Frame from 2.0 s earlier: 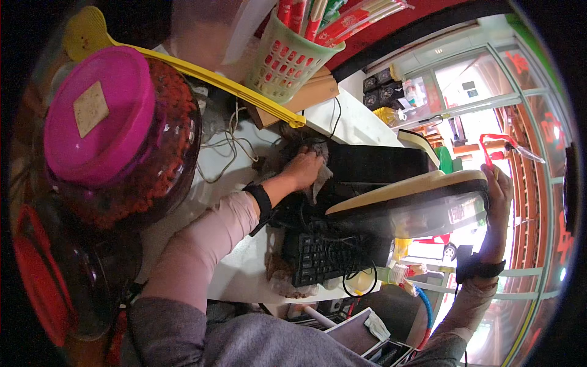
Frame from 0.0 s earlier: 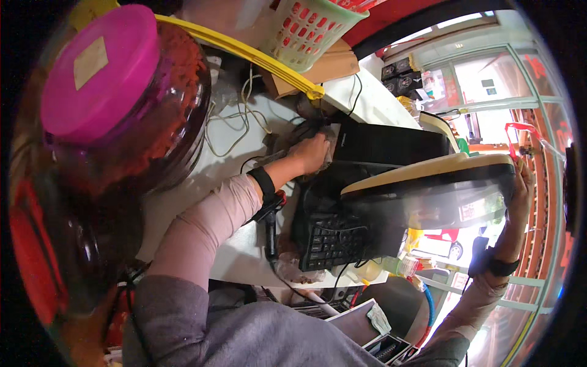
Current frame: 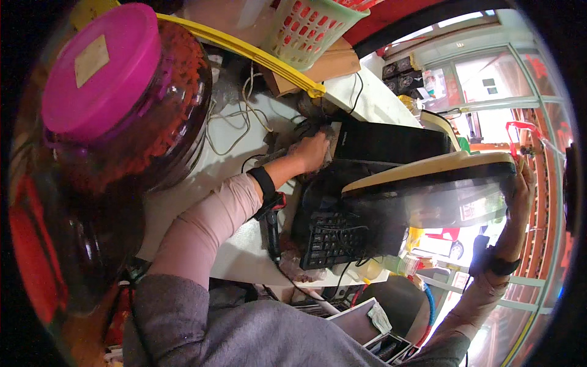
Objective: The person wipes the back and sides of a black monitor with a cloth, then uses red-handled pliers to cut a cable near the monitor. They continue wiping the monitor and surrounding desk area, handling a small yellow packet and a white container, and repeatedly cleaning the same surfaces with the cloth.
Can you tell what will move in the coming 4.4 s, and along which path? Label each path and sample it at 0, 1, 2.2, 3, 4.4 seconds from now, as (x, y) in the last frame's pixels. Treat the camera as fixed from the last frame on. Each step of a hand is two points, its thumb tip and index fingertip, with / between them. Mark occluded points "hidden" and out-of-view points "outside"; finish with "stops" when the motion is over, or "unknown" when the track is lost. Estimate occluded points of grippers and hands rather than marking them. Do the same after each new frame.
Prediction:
grey cleaning cloth: (323, 147) (349, 138) (342, 166) (332, 171) (312, 151)
red and clear plastic wrapper: (518, 126) (523, 137) (533, 146) stops
left hand: (328, 143)/(320, 141) (342, 153)/(345, 138) (331, 179)/(347, 166) (328, 185)/(335, 176) (314, 150)/(303, 156)
right hand: (514, 159)/(503, 154) (520, 171)/(516, 164) (528, 190)/(527, 175) (528, 196)/(529, 180) (527, 198)/(531, 181)

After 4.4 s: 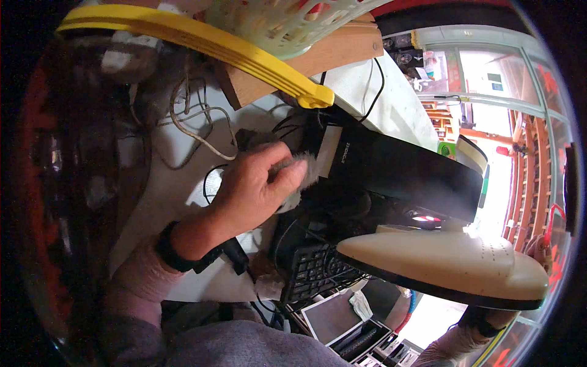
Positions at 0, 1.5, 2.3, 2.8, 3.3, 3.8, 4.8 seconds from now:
grey cleaning cloth: (299, 174) (257, 182) (272, 247) (270, 248) (270, 256) (260, 234) (257, 241)
red and clear plastic wrapper: (556, 211) (557, 203) (340, 234) (333, 235) (318, 229) (310, 252) (309, 246)
wooden chopsticks: hidden hidden (328, 265) (308, 274) (298, 284) (290, 264) (288, 245)
black oval plastic device: (341, 202) (325, 207) (270, 196) (293, 199) (281, 216) (266, 257) (280, 251)
left hand: (302, 174)/(285, 178) (306, 232)/(301, 180) (290, 225)/(256, 184) (287, 241)/(274, 191) (263, 256)/(265, 249) (283, 221)/(266, 185) (268, 259)/(252, 202)
right hand: (535, 264)/(543, 241) (534, 243)/(542, 229) (300, 265)/(307, 246) (291, 233)/(288, 228) (276, 232)/(277, 234) (266, 269)/(278, 271) (275, 255)/(288, 246)

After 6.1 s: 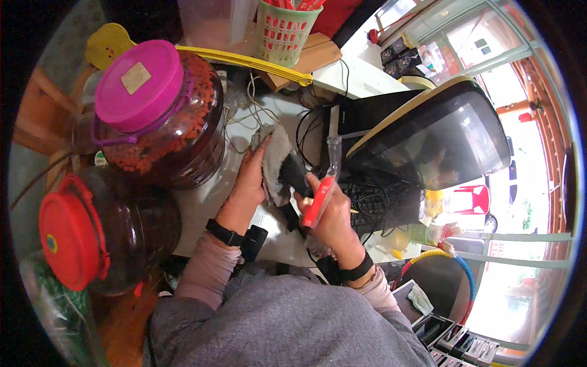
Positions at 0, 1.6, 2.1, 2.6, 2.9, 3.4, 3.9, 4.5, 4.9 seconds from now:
grey cleaning cloth: (275, 161) (275, 163) (277, 153) (291, 149) (326, 135) (338, 149) (360, 145) (314, 162) (314, 161)
red and clear plastic wrapper: (321, 195) (371, 153) (362, 176) (384, 224) (386, 229) (379, 238) (381, 247) (376, 258) (375, 261)
wooden chopsticks: (339, 208) (344, 203) (328, 219) hidden hidden hidden hidden hidden hidden
black oval plastic device: (293, 172) (314, 157) (316, 174) (339, 226) (345, 232) (340, 242) (335, 246) (328, 252) (328, 254)
left hand: (271, 142)/(280, 136) (276, 129)/(290, 128) (290, 140)/(294, 138) (296, 141)/(294, 122) (324, 155)/(326, 129) (327, 168)/(332, 155) (355, 167)/(365, 155) (363, 169)/(365, 163) (360, 169)/(358, 167)
right hand: (301, 198)/(311, 176) (346, 162)/(342, 162) (329, 189)/(327, 181) (352, 249)/(363, 219) (354, 253)/(359, 233) (352, 258)/(356, 248) (349, 258)/(352, 248) (347, 265)/(348, 254) (347, 267)/(347, 254)

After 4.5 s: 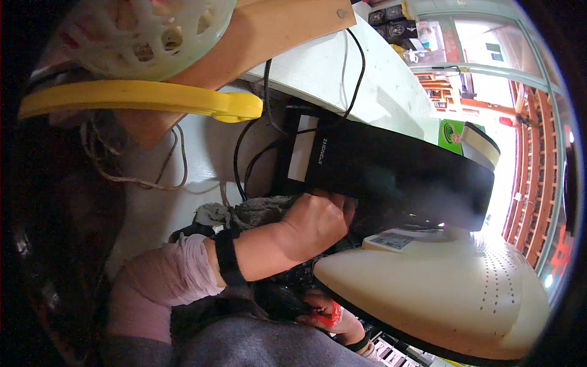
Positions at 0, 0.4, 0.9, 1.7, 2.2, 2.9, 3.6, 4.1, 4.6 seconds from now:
grey cleaning cloth: (261, 211) (261, 209) (312, 225) (280, 201) (265, 194) (279, 193) (196, 230) (163, 225) (163, 225)
red and clear plastic wrapper: (332, 315) (331, 316) (328, 314) (341, 290) (343, 279) (338, 275) (352, 273) (328, 292) (348, 290)
wooden chopsticks: hidden hidden hidden hidden hidden hidden (316, 300) (295, 300) hidden
black oval plastic device: (278, 301) (277, 301) (280, 301) (284, 292) (286, 286) (283, 281) (291, 269) (279, 272) (310, 203)
left hand: (336, 218)/(340, 205) (331, 218)/(329, 211) (304, 219)/(305, 211) (257, 211)/(263, 199) (314, 228)/(331, 212) (258, 219)/(275, 199) (159, 234)/(155, 222) (276, 289)/(277, 263) (301, 228)/(287, 181)
right hand: (299, 321)/(302, 302) (299, 320)/(300, 301) (298, 320)/(299, 303) (299, 312)/(295, 293) (299, 304)/(297, 288) (300, 299)/(298, 281) (310, 291)/(311, 272) (269, 306)/(274, 280) (298, 297)/(298, 285)

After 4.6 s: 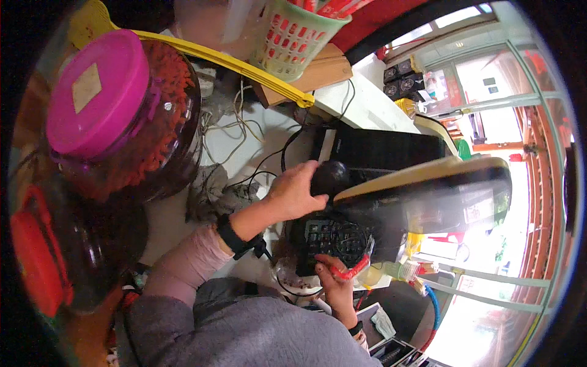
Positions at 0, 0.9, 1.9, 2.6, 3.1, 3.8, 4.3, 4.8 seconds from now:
grey cleaning cloth: (220, 191) (220, 191) (236, 196) (199, 195) (223, 187) (213, 205) stops
red and clear plastic wrapper: (360, 264) (346, 272) (268, 259) (243, 231) (301, 244) (324, 260) (336, 283) (338, 243)
wooden chopsticks: hidden hidden (266, 271) (249, 233) (272, 248) (315, 272) (323, 302) (323, 277)
black and red barcode scanner: (257, 246) (257, 246) (257, 246) (236, 224) (270, 253) (317, 265) (318, 297) (323, 262)
left hand: (323, 197)/(316, 166) (337, 196)/(346, 190) (231, 194)/(229, 184) (192, 203)/(185, 190) (214, 193)/(217, 183) (292, 193)/(302, 197) (301, 193)/(308, 193) (306, 183)/(317, 187)
right hand: (317, 268)/(317, 260) (307, 274)/(306, 270) (261, 273)/(263, 265) (244, 246)/(257, 240) (273, 267)/(275, 265) (309, 276)/(293, 272) (310, 313)/(305, 305) (313, 281)/(316, 271)

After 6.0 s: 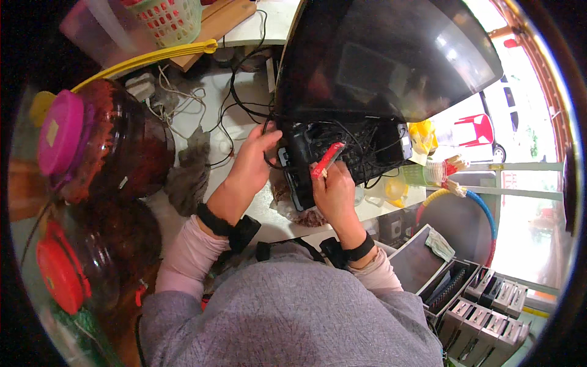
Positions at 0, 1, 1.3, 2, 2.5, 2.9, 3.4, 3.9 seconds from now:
red and clear plastic wrapper: (327, 160) (297, 182) (317, 183) (334, 172) (361, 207) (244, 209) (237, 207) (156, 202)
wooden chopsticks: (324, 172) (315, 203) (333, 194) (334, 188) (293, 209) (256, 228) (253, 230) (263, 225)
left hand: (277, 132)/(277, 124) (274, 123)/(281, 122) (278, 123)/(284, 123) (290, 132)/(290, 124) (243, 161)/(242, 150) (224, 213)/(224, 185) (226, 213)/(237, 200) (171, 204)/(174, 204)
right hand: (315, 168)/(324, 171) (303, 200)/(317, 173) (324, 194)/(334, 168) (325, 189)/(343, 170) (332, 232)/(330, 219) (252, 236)/(250, 229) (231, 226)/(234, 228) (239, 217)/(242, 219)

